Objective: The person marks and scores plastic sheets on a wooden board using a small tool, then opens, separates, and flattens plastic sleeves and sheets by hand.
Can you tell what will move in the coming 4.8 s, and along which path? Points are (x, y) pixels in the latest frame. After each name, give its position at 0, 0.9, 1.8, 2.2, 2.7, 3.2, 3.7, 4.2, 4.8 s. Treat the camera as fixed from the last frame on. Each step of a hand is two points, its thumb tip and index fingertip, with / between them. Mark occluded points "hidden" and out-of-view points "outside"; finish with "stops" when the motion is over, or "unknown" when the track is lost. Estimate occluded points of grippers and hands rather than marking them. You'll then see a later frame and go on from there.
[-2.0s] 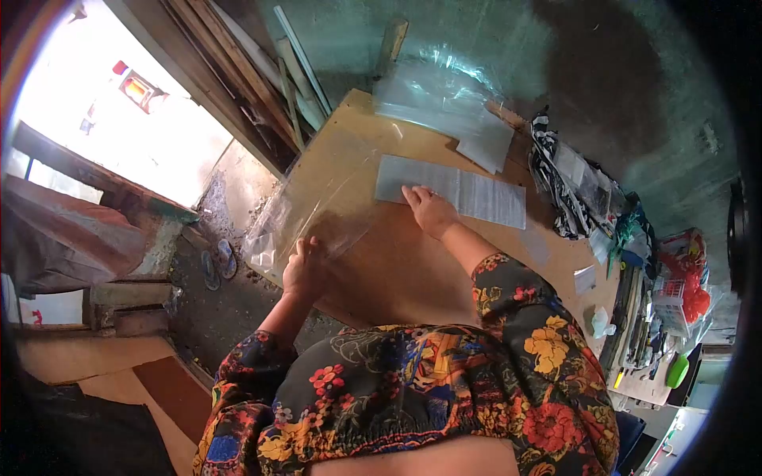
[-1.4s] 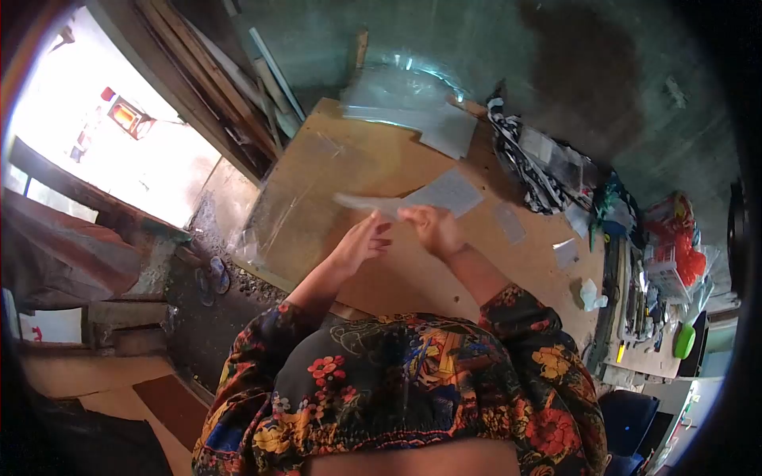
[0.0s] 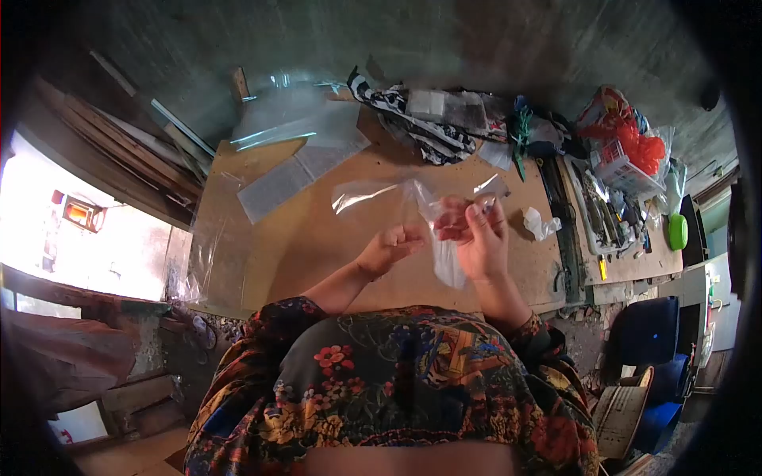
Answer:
clear plastic sheet: (411, 212) (401, 254) (379, 250) stops
small clear plastic rectangle: (414, 185) (414, 185) (425, 186) (414, 192) (445, 235) (470, 251) (466, 257) (455, 256) hidden
left hand: (417, 246)/(424, 232) (378, 259)/(378, 247) (358, 261)/(358, 230) (360, 259)/(357, 227) (441, 244)/(442, 237) (387, 246)/(383, 225) (461, 243)/(466, 241) (444, 249)/(440, 252) (405, 231)/(403, 225)
right hand: (473, 206)/(469, 204) (482, 270)/(499, 251) (422, 188)/(432, 175) (417, 186)/(422, 182) (468, 240)/(467, 238) (479, 248)/(475, 245) (481, 254)/(467, 245) (470, 254)/(466, 250) (478, 236)/(483, 223)

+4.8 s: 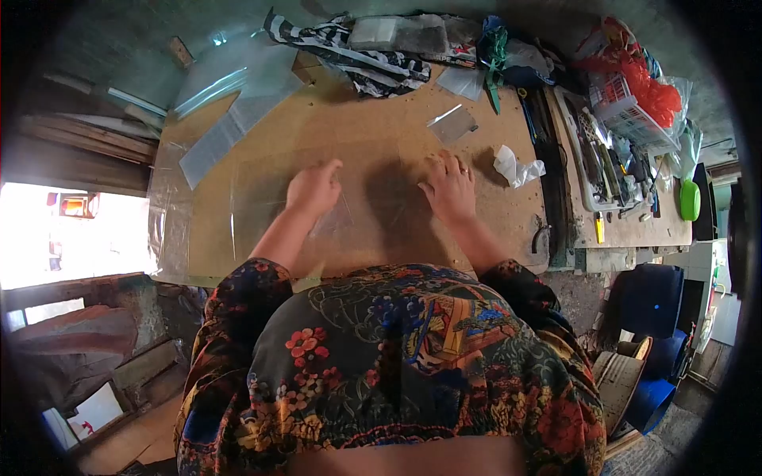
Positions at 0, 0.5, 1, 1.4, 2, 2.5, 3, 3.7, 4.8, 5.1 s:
small curved black marking tool: (538, 237) (538, 237) (538, 237) (538, 237) (539, 236) (494, 204) (411, 193) (442, 176) (437, 168) (375, 163)
clear plastic sheet: (319, 208) (319, 208) (319, 208) (319, 208) (319, 208) (319, 208) (319, 208) (319, 208) (304, 213) (268, 219)
left hand: (333, 180)/(332, 173) (386, 202)/(389, 184) (388, 205)/(386, 183) (390, 205)/(388, 180) (392, 204)/(389, 179) (391, 205)/(389, 178) (380, 210)/(388, 180) (383, 209)/(388, 180) (293, 164)/(298, 180) (254, 192)/(245, 193)
right hand: (426, 182)/(431, 165) (415, 225)/(417, 203) (416, 221)/(420, 199) (418, 220)/(423, 196) (532, 240)/(545, 240) (501, 219)/(503, 216) (422, 201)/(427, 199) (449, 191)/(450, 191) (435, 193)/(429, 187) (375, 193)/(371, 182)

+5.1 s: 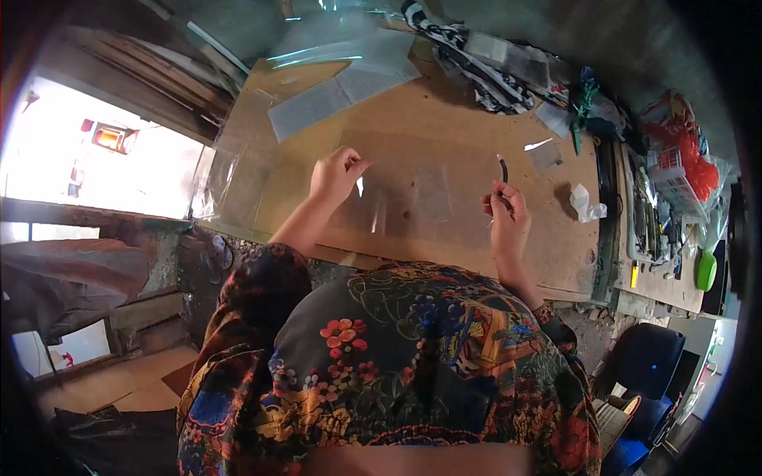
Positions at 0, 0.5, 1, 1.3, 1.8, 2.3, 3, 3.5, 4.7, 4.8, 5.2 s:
small curved black marking tool: (504, 170) (487, 179) (451, 178) (414, 176) (357, 171) (336, 171) (334, 172) (330, 160) (592, 266) (593, 265) (590, 270)
clear plastic sheet: (375, 193) (379, 183) (398, 185) (395, 187) (390, 181) (390, 181) (390, 181) (390, 181) (433, 194) (433, 193) (417, 185)
left hand: (370, 162)/(355, 160) (370, 179)/(363, 161) (340, 202)/(329, 175) (326, 192)/(329, 168) (315, 183)/(325, 165) (316, 185)/(323, 162) (314, 185)/(324, 161) (316, 183)/(324, 162) (384, 222)/(391, 210) (385, 213)/(389, 206) (400, 204)/(403, 199)
right hand: (494, 196)/(492, 186) (482, 206)/(481, 196) (451, 208)/(449, 197) (422, 205)/(423, 193) (379, 186)/(382, 178) (357, 181)/(357, 175) (352, 182)/(352, 176) (355, 172)/(355, 165) (585, 270)/(590, 270) (585, 268)/(589, 270) (447, 208)/(443, 188)

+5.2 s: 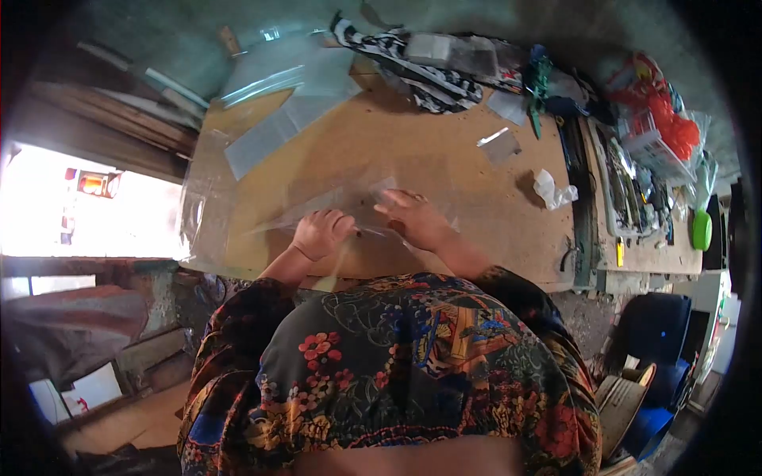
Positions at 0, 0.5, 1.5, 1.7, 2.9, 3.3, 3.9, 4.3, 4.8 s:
stack of long translucent plastic sleeves: (288, 123) (288, 123) (288, 123) (288, 123) (300, 169) (345, 175) (351, 186) (292, 117) (282, 118)
clear plastic sheet: (351, 208) (333, 222) (145, 181) (198, 191) (202, 200) stops
clear plastic sheet: hidden hidden hidden hidden hidden hidden (392, 153) (515, 134) (412, 174)
left hand: (347, 225)/(348, 220) (319, 232)/(314, 231) (143, 208)/(142, 203) (209, 221)/(204, 220) (276, 178)/(299, 180) (326, 177)/(346, 189) (325, 165)/(344, 183) (260, 121)/(268, 125) (372, 191)/(388, 173)
right hand: (395, 222)/(386, 203) (385, 171)/(381, 147) (196, 116)/(195, 114) (243, 135)/(240, 132) (296, 187)/(300, 181) (354, 188)/(355, 185) (412, 166)/(419, 167) (564, 154)/(569, 158) (448, 141)/(448, 135)

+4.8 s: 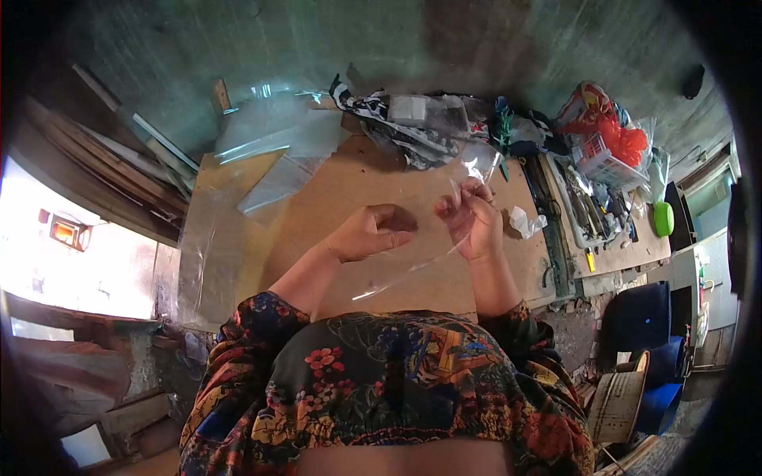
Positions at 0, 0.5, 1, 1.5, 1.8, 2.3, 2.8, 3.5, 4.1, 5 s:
clear plastic sheet: (441, 220) (412, 188) (409, 219) (385, 265) (401, 258) (381, 260) (386, 261) (375, 265) (363, 261) (363, 261)
small clear plastic rectangle: (415, 213) (415, 213) (415, 213) (415, 213) (415, 213) (415, 213) (415, 213) (415, 213) (400, 201) (440, 250)
left hand: (407, 237)/(413, 222) (397, 229)/(382, 227) (379, 213)/(366, 217) (365, 242)/(356, 228) (390, 264)/(390, 271) (347, 235)/(339, 220) (379, 292)/(367, 259) (337, 276)/(342, 244) unknown
right hand: (465, 193)/(466, 188) (444, 218)/(457, 207) (435, 218)/(429, 220) (423, 256)/(417, 260) (435, 250)/(429, 248) (418, 275)/(413, 285) (389, 283)/(385, 278) (421, 272)/(432, 249) (407, 208)/(411, 207) (448, 243)/(445, 245)

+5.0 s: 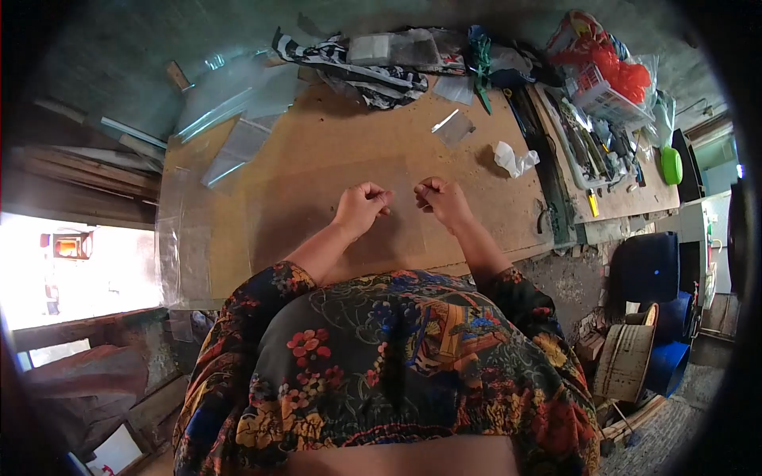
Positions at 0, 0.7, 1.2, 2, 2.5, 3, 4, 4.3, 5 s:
small curved black marking tool: (541, 219) (541, 219) (541, 219) (541, 219) (541, 219) (544, 214) (422, 205) (422, 205) (514, 211)
left hand: (389, 191)/(386, 197) (341, 189)/(341, 175) (397, 212)/(405, 190) unknown
right hand: (418, 189)/(415, 191) (426, 192)/(422, 173) (426, 232)/(429, 211) (429, 230)/(430, 211) (502, 212)/(518, 206) (540, 222)/(543, 224) (435, 212)/(437, 211) (435, 212)/(437, 211) (505, 221)/(506, 213)

